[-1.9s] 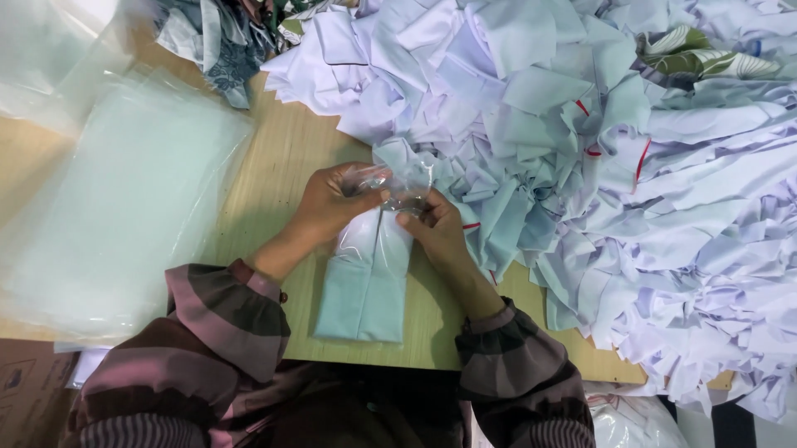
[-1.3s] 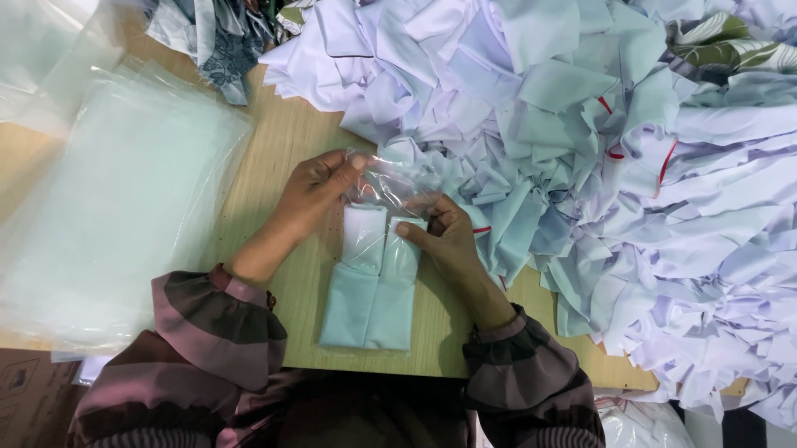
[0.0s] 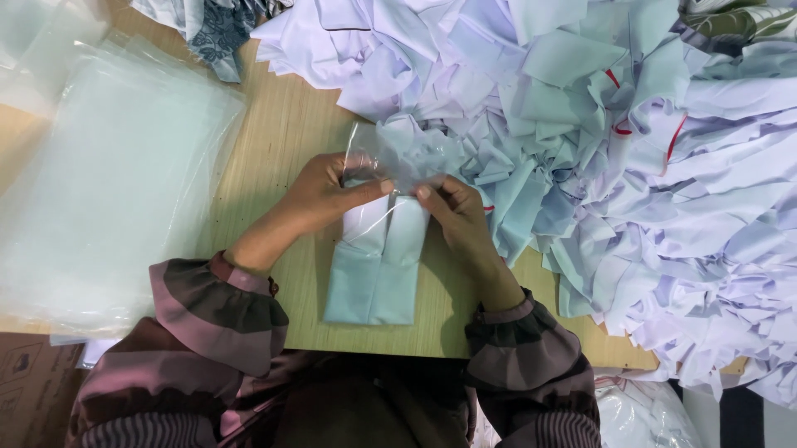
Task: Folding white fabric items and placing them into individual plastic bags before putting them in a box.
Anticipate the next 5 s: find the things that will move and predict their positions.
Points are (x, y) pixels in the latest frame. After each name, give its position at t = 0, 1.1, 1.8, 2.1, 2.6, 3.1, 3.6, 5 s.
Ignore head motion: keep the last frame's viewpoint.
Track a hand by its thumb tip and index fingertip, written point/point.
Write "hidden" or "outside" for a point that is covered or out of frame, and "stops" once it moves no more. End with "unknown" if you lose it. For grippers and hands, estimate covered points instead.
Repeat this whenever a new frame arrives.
clear plastic bag of folded white fabric: (376, 251) (378, 290) (377, 290) (380, 284) (386, 271) (391, 261) (394, 262) (359, 409)
left hand: (396, 180)/(385, 187) (349, 370)/(347, 377) (349, 370)/(346, 369) (353, 363)/(352, 355) (354, 309)/(344, 318) (357, 292)/(342, 277) (370, 333)/(369, 303) (341, 400)/(337, 382)
right hand: (419, 187)/(412, 193) (404, 357)/(399, 355) (413, 355)/(403, 356) (413, 340)/(411, 334) (418, 304)/(423, 307) (419, 306)/(423, 301) (396, 335)/(411, 300) (399, 374)/(389, 339)

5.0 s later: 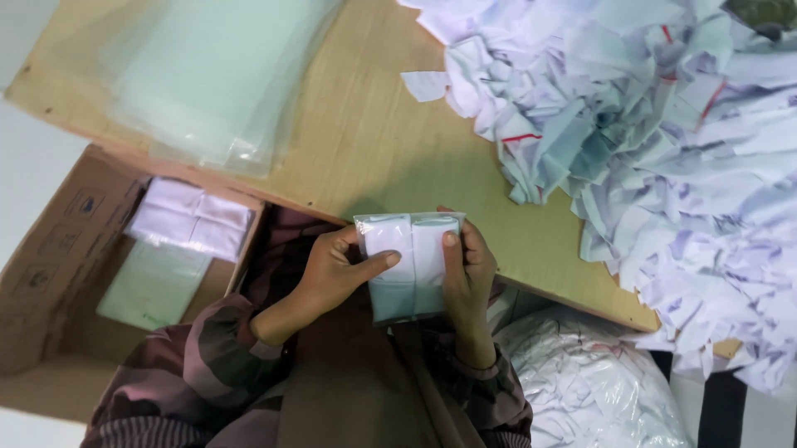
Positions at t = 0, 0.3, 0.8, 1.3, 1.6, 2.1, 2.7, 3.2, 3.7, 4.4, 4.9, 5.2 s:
clear plastic bag of folded white fabric: (408, 266) (301, 275) (151, 236) (164, 223) (158, 219) (166, 215) (167, 209) (171, 209) (206, 204) (258, 162) stops
white fabric piece: hidden hidden hidden hidden hidden hidden hidden hidden hidden (525, 56) (495, 60) (532, 82)
left hand: (394, 256)/(391, 244) (298, 258)/(293, 252) (136, 235)/(148, 238) (167, 225)/(128, 238) (171, 231)/(106, 224) (197, 211)/(186, 189) (199, 208)/(189, 186) (202, 207)/(191, 185) (227, 202)/(217, 182) (446, 137)/(460, 112) (483, 22)/(493, 5) (549, 69)/(541, 72)
right hand: (452, 234)/(442, 213) (333, 248)/(332, 224) (204, 248)/(182, 213) (212, 264)/(200, 242) (216, 264)/(205, 242) (220, 249)/(215, 236) (228, 240)/(219, 230) (228, 244)/(219, 227) (215, 259)/(200, 235) (525, 76)/(525, 48) (514, 74)/(526, 48) (562, 62)/(566, 42)

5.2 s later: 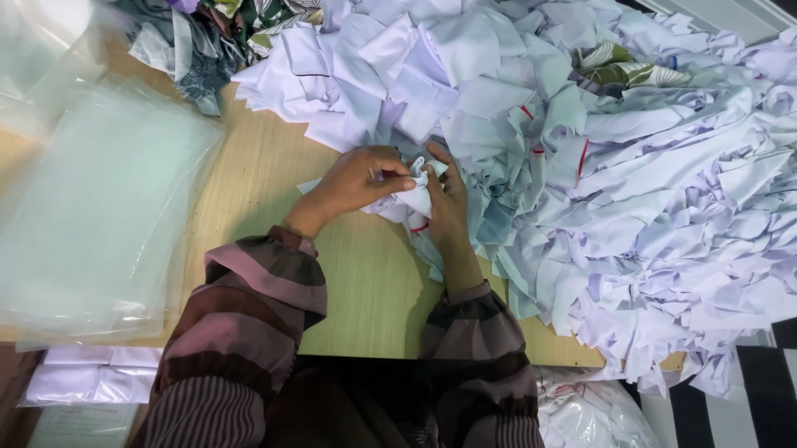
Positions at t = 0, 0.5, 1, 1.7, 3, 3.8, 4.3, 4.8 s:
white fabric piece: (406, 190) (364, 159) (393, 187) (418, 197) (403, 186) (404, 184) (386, 174) (369, 154)
left hand: (413, 184)/(409, 185) (334, 91)/(336, 115) (403, 142)/(410, 149) (421, 182)/(421, 169) (397, 131)/(405, 151) (399, 136)/(409, 138) (378, 117)/(380, 107) (336, 88)/(339, 89)
right hand: (430, 168)/(432, 147) (450, 164)/(449, 162) (430, 193)/(420, 159) (461, 167)/(447, 172) (436, 177)/(425, 184) (430, 193)/(421, 153) (405, 193)/(398, 179) (395, 200)/(388, 179)

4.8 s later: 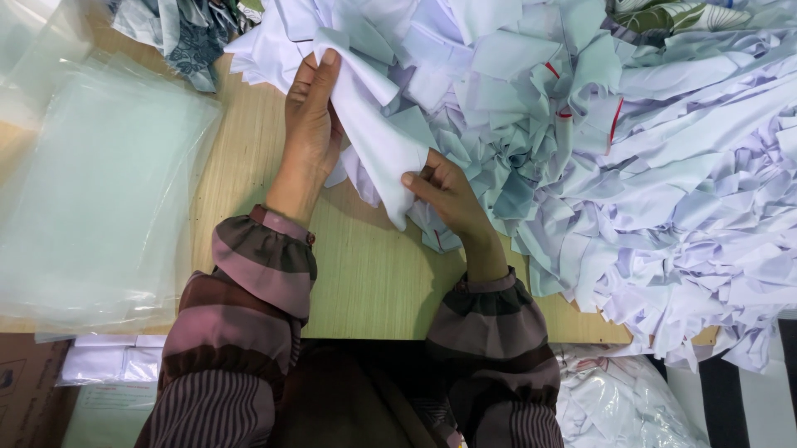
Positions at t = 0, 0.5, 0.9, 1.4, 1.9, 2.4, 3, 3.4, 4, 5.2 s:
white fabric piece: (374, 127) (359, 90) (358, 82) (360, 99) (372, 118) (342, 112) (381, 139) (399, 146) (400, 168) (398, 164)
left hand: (332, 54)/(337, 55) (293, 44)/(300, 38) (320, 61)/(298, 38) (294, 64)/(289, 58) (373, 86)/(374, 69) (434, 152)/(426, 143) (419, 148)/(422, 141) (406, 137)/(413, 132) (386, 142)/(405, 144) (387, 132)/(389, 141)
right hand: (404, 177)/(396, 154) (447, 148)/(445, 129) (454, 145)/(458, 126) (455, 144)/(454, 131) (460, 139)/(458, 133) (437, 147)/(435, 150) (428, 152)/(449, 124) (447, 146)/(446, 141) (437, 157)/(431, 159) (419, 160)/(415, 164)

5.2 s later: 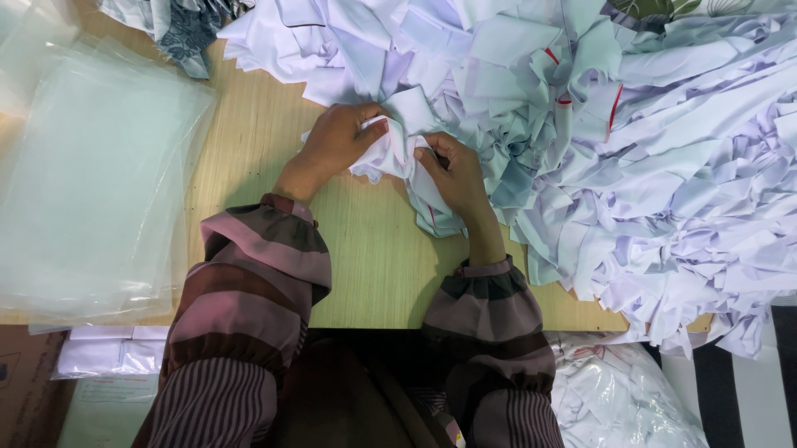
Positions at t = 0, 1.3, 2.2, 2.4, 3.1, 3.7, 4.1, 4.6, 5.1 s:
white fabric piece: (396, 151) (394, 150) (370, 208) (354, 267) (342, 292) (336, 271) (335, 263) (338, 257) (343, 254)
left hand: (385, 118)/(387, 127) (384, 120)/(390, 125) (295, 237)/(324, 228) (256, 296)/(283, 291) (233, 341)/(238, 334) (236, 305)/(238, 301) (245, 253)/(243, 249) (244, 238)/(245, 235) (373, 324)/(366, 262)
right hand: (417, 147)/(413, 151) (418, 147)/(412, 150) (436, 251)/(429, 250) (438, 305)/(431, 301) (436, 320)/(427, 317) (445, 299)/(441, 294) (439, 267)/(438, 264) (443, 260)/(445, 253) (444, 276)/(461, 277)

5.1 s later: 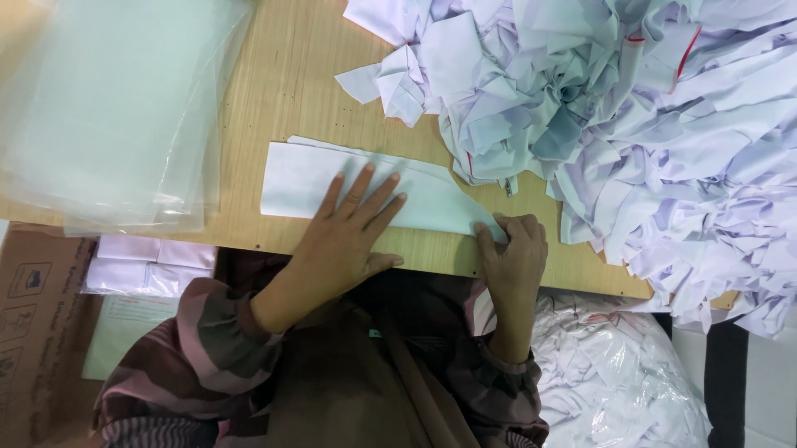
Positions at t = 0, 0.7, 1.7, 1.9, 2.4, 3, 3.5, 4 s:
white fabric piece: (376, 189) (368, 188) (349, 184) (345, 191) (372, 206) (378, 206) (379, 208) (384, 193)
left hand: (403, 261)/(402, 197) (390, 246)/(379, 183) (300, 213)/(299, 196) (318, 224)/(304, 223) (343, 272)/(349, 240) (347, 255)/(354, 249) (353, 258)/(351, 253) (359, 203)/(365, 180)
right hand: (478, 221)/(493, 225) (417, 190)/(435, 172) (390, 213)/(419, 212) (400, 200)/(414, 200) (367, 282)/(380, 226) (371, 263)/(376, 248) (370, 279)/(377, 257) (406, 212)/(413, 214)

